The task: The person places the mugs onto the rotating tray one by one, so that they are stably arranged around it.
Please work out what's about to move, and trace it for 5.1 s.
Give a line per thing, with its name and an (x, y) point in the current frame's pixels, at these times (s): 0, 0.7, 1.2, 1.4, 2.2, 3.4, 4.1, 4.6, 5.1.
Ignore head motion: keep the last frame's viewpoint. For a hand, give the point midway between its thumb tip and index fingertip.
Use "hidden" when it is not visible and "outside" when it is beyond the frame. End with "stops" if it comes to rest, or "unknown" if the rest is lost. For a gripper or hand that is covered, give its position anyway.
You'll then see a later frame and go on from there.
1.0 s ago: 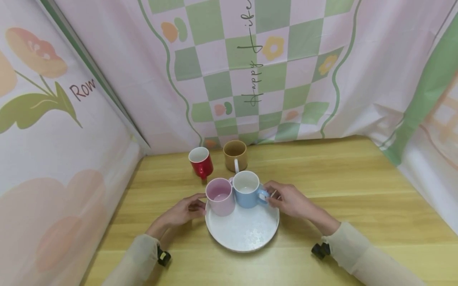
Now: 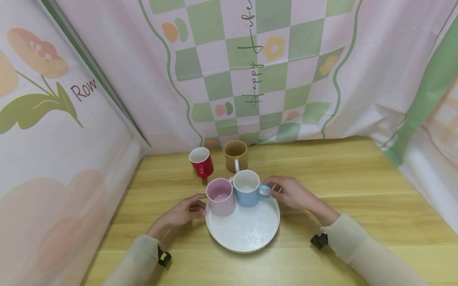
left hand: (218, 204) (218, 204) (215, 200) (213, 199) (207, 185) (210, 172) stops
right hand: (275, 190) (280, 192) (281, 193) (282, 194) (282, 196) stops

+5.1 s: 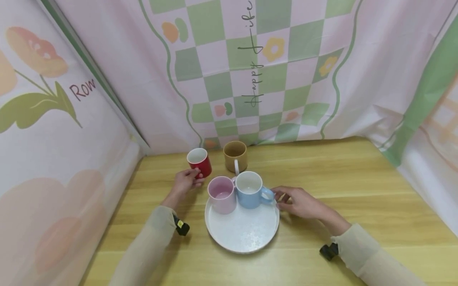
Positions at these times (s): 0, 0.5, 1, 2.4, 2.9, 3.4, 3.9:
red mug with white interior: (199, 162) (199, 162) (199, 164) (194, 168) (191, 173) (188, 176) (187, 182)
left hand: (209, 170) (208, 170) (207, 172) (200, 178) (196, 185) (193, 190) (190, 197)

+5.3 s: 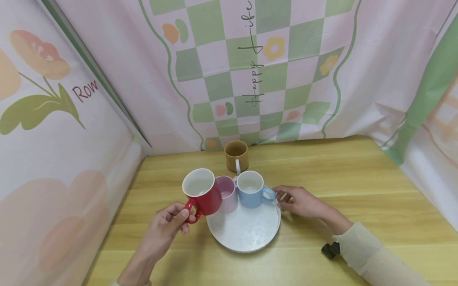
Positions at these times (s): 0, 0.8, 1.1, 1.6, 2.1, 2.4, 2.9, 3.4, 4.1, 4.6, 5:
red mug with white interior: (202, 191) (226, 200) (233, 203) (247, 207) (254, 208) (257, 211) (262, 213) stops
left hand: (201, 212) (223, 222) (231, 225) (245, 229) (252, 229) (255, 230) (261, 231) (261, 233) (260, 234) (263, 233) (267, 235)

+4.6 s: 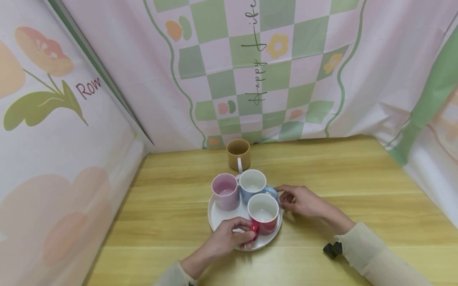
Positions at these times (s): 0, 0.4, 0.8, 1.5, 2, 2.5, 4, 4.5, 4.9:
left hand: (265, 232) (269, 234) (269, 234) (257, 220) (244, 204) (235, 192) (221, 167) (224, 165) (226, 164)

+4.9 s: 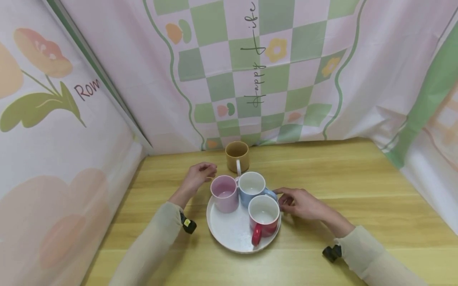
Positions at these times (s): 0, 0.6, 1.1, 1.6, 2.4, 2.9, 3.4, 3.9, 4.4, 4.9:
left hand: (225, 166) (231, 165) (235, 167) (239, 167) (244, 169) (244, 168) (240, 168) stops

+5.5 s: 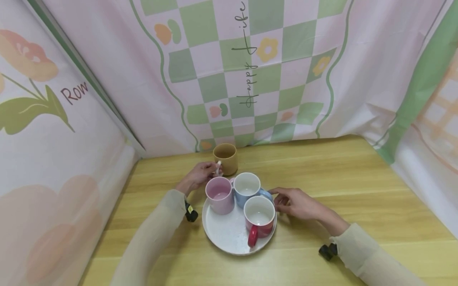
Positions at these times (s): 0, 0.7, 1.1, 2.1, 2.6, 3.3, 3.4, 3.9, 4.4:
tan mug with white handle: (225, 159) (219, 157) (215, 157) (206, 158) (203, 160) (198, 164) (198, 165) (200, 171) (204, 178)
left hand: (229, 167) (223, 165) (220, 165) (210, 168) (206, 171) (202, 178) (201, 179) (201, 188) (204, 197)

